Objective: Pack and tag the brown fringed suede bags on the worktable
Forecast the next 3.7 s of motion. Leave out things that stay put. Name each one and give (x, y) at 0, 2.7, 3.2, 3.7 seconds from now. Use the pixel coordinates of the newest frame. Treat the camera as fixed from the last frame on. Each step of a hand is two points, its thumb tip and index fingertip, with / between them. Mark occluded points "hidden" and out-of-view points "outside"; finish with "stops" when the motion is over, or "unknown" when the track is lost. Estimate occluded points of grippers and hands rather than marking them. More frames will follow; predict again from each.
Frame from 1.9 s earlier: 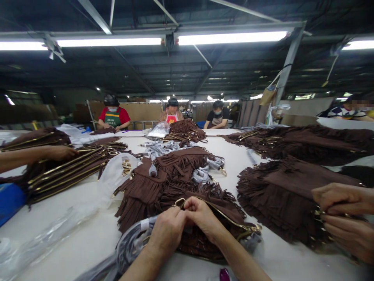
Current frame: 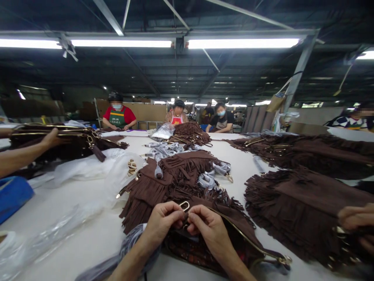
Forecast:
brown fringed suede bag: (216, 233) (235, 249) (213, 244) (214, 249)
plastic-wrapped bag strap: (131, 248) (205, 252) hidden hidden
left hand: (186, 213)/(183, 218) (175, 228)/(190, 226) (140, 239)/(149, 243) (144, 273)/outside
right hand: (188, 212)/(189, 220) (227, 264)/(218, 250) (229, 269)/(219, 270) outside

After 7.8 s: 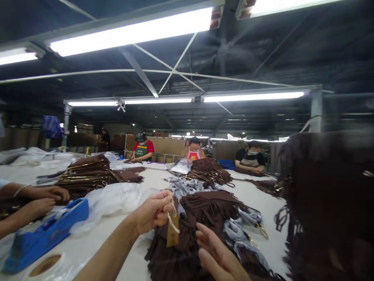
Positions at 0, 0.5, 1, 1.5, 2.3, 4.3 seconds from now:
brown paper tag with string: (173, 229) outside outside outside outside hidden
left hand: (175, 199)/(168, 202) (211, 252)/(199, 253) outside outside outside outside
right hand: (195, 250)/(195, 225) outside/(193, 256) outside/(248, 268) outside outside outside

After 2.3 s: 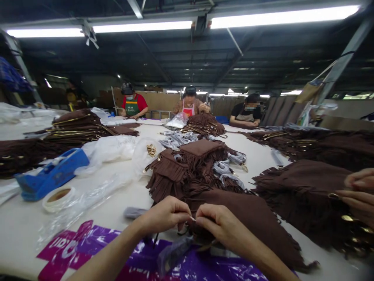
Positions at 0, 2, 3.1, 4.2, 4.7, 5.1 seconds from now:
brown fringed suede bag: (243, 222) (258, 212) (240, 204) (241, 210) stops
brown paper tag with string: (205, 247) hidden (215, 227) (213, 224) (212, 229) (210, 230)
left hand: (191, 219)/(190, 229) (178, 206)/(183, 213) (173, 206)/(179, 210) (176, 205)/(175, 210) (175, 205)/(173, 211) (171, 205)/(171, 209)
right hand: (196, 217)/(201, 229) (199, 215)/(197, 224) (184, 192)/(187, 199) (194, 199)/(192, 205) (190, 206)/(187, 211) (183, 210)/(179, 212)

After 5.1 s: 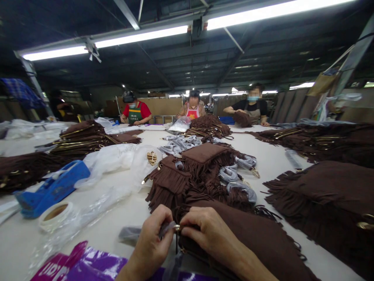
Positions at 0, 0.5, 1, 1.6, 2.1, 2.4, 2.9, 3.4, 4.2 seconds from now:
brown fringed suede bag: (251, 240) (244, 234) (244, 231) (255, 239) (250, 235) (250, 233) (247, 234) stops
brown paper tag with string: (216, 258) (214, 259) (212, 259) hidden hidden hidden (205, 254) stops
left hand: (170, 225)/(170, 229) (167, 236)/(173, 233) (168, 219)/(169, 228) (168, 245)/(178, 237) (171, 245)/(180, 243) (175, 237)/(182, 246) (167, 221)/(168, 227) (180, 228)/(182, 235) (176, 228)/(178, 235)
right hand: (184, 231)/(179, 233) (182, 247)/(187, 245) (190, 242)/(184, 239) (190, 244)/(190, 252) (191, 245)/(190, 253) (191, 245)/(191, 251) (185, 227)/(182, 232) (182, 217)/(182, 224) (181, 219)/(180, 226)

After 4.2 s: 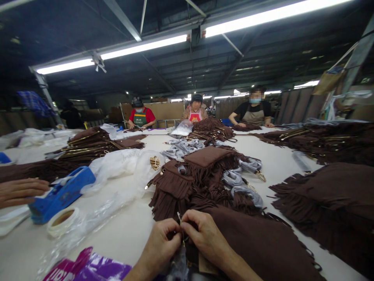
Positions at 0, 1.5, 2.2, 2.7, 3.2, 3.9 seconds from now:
left hand: (180, 235)/(182, 242) (179, 232)/(178, 244) (179, 232)/(177, 241) (178, 233)/(177, 239) (173, 230)/(172, 228) (181, 224)/(185, 223)
right hand: (184, 226)/(183, 233) (184, 230)/(175, 216) (186, 232)/(178, 214) (189, 235)/(179, 223) outside/(191, 268) (189, 232)/(184, 235)

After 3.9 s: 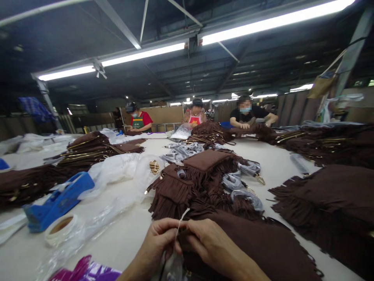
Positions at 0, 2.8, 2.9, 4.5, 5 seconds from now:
brown fringed suede bag: (209, 164) (199, 168) (216, 197) (220, 211) (203, 217)
left hand: (181, 229)/(185, 228) (200, 141)/(203, 144) (233, 208)/(234, 205) unknown

